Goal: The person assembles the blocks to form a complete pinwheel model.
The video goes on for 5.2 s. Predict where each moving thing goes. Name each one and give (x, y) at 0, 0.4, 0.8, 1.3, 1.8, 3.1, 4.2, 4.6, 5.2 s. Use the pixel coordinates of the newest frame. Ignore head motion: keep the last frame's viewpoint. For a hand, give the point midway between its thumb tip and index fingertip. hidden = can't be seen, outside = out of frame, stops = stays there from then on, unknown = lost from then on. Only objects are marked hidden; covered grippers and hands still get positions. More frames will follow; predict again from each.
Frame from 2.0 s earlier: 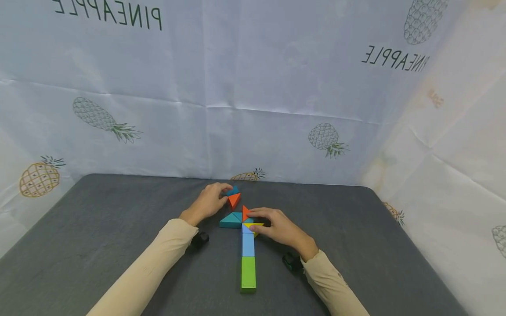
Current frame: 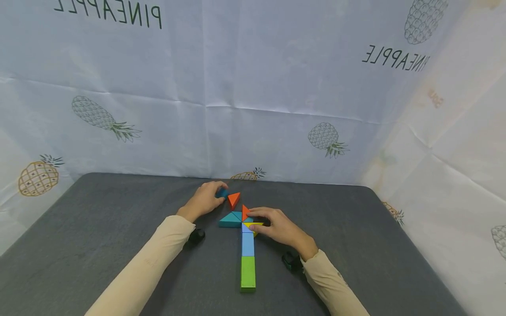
teal triangular block: (223, 193) (222, 195) (222, 197) (222, 201) (221, 204) (226, 226) (229, 239) (225, 246) (226, 245)
left hand: (225, 195) (224, 195) (223, 197) (223, 203) (223, 206) (228, 228) (226, 240) (223, 245) (225, 246)

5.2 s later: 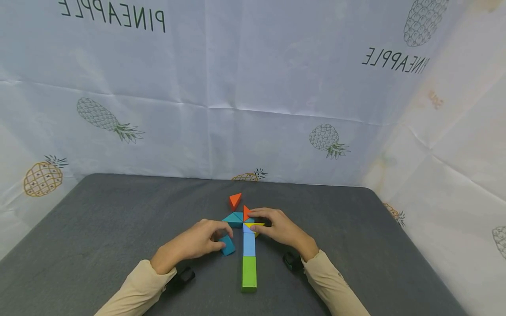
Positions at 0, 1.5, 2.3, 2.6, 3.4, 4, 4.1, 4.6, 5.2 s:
teal triangular block: (228, 245) (233, 234) (235, 230) stops
left hand: (227, 245) (230, 241) (233, 236) (233, 234) (234, 232) (233, 227) (233, 227) (230, 222) (230, 209)

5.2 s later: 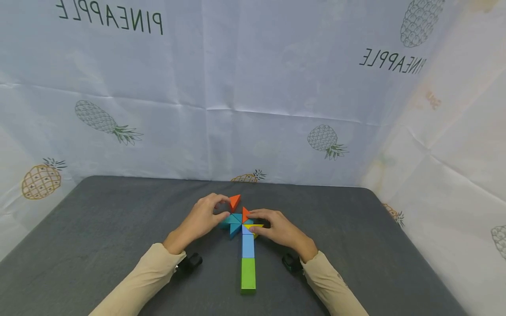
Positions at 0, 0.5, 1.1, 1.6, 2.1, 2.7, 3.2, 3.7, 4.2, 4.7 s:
orange triangular block: (234, 202) (234, 202) (234, 201) (234, 201) (231, 199) (229, 199) (231, 200) (235, 207) (234, 215) (232, 222)
left hand: (228, 210) (231, 206) (235, 206) (234, 206) (231, 203) (230, 203) (231, 205) (235, 212) (233, 221) (233, 229)

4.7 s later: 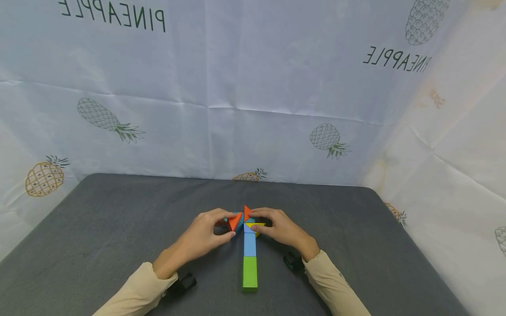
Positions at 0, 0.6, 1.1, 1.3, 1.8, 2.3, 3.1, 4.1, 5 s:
orange triangular block: (234, 221) (234, 234) (235, 240) (234, 244) (232, 247) (234, 243) (238, 239) (240, 235) (240, 235)
left hand: (235, 228) (235, 240) (236, 248) (236, 251) (233, 255) (235, 252) (238, 246) (238, 234) (237, 232)

